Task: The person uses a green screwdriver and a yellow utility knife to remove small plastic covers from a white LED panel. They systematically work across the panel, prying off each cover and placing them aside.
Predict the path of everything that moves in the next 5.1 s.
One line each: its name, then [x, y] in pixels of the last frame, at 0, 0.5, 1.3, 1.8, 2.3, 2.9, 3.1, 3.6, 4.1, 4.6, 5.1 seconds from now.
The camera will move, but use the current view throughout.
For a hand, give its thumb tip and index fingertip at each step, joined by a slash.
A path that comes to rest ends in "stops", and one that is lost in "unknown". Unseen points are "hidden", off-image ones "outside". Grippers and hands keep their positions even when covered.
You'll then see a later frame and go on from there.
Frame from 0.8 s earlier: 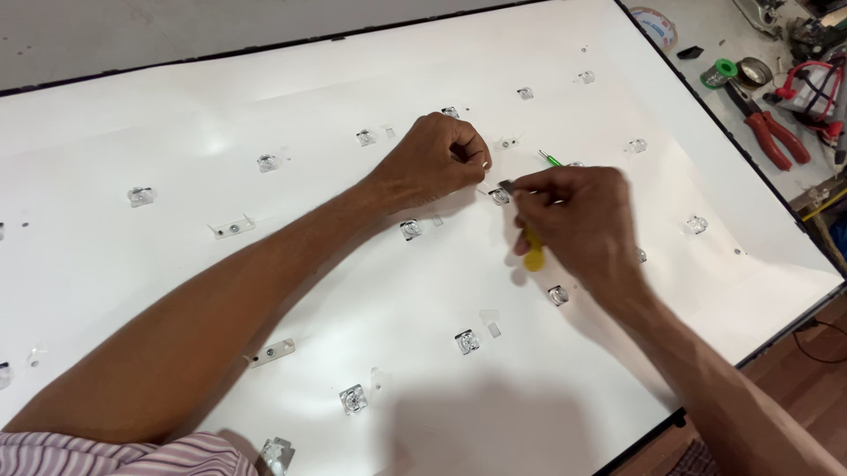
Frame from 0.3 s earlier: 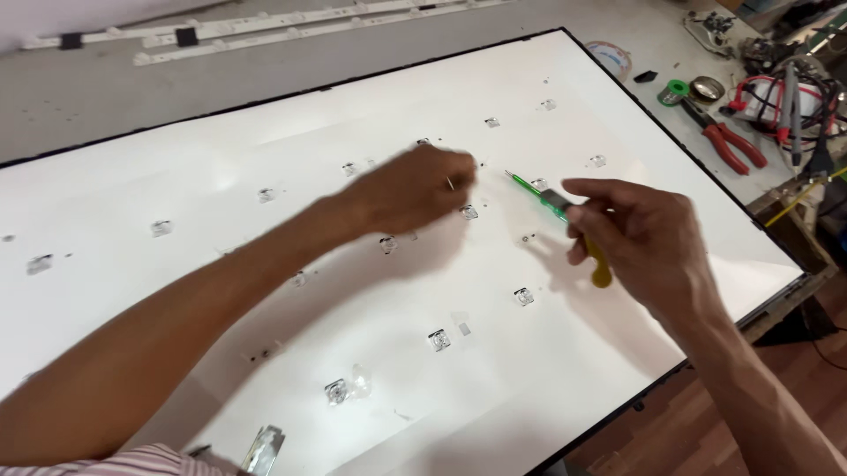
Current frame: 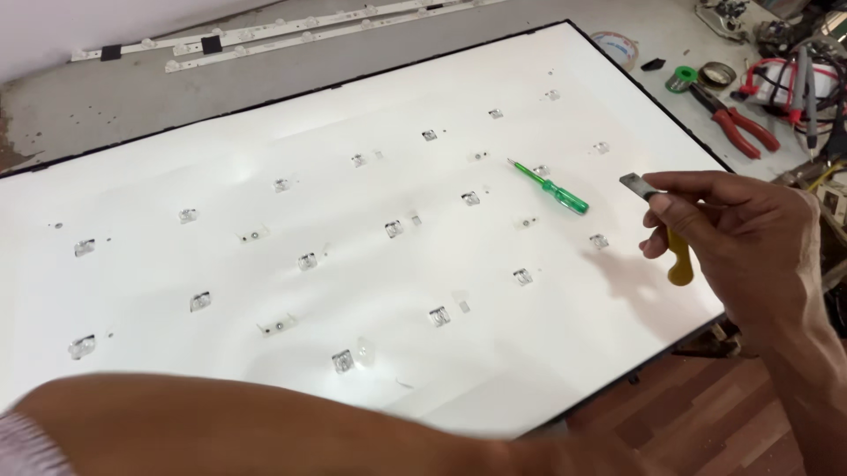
yellow utility knife: [667, 227] [622, 261] [578, 305] [533, 297] [535, 301] [550, 281] [551, 282] [561, 295] [561, 295] [564, 307] [562, 312]
left hand: [567, 437]/[593, 420] [503, 315]/[515, 279] [479, 339]/[510, 301] [469, 339]/[502, 308] [472, 339]/[506, 308] [463, 338]/[511, 306] stops
right hand: [661, 206]/[654, 183] [605, 271]/[589, 249] [552, 304]/[547, 294] [536, 306]/[533, 297] [541, 307]/[536, 302] [547, 281]/[536, 271] [547, 287]/[534, 273] [539, 291]/[527, 285] stops

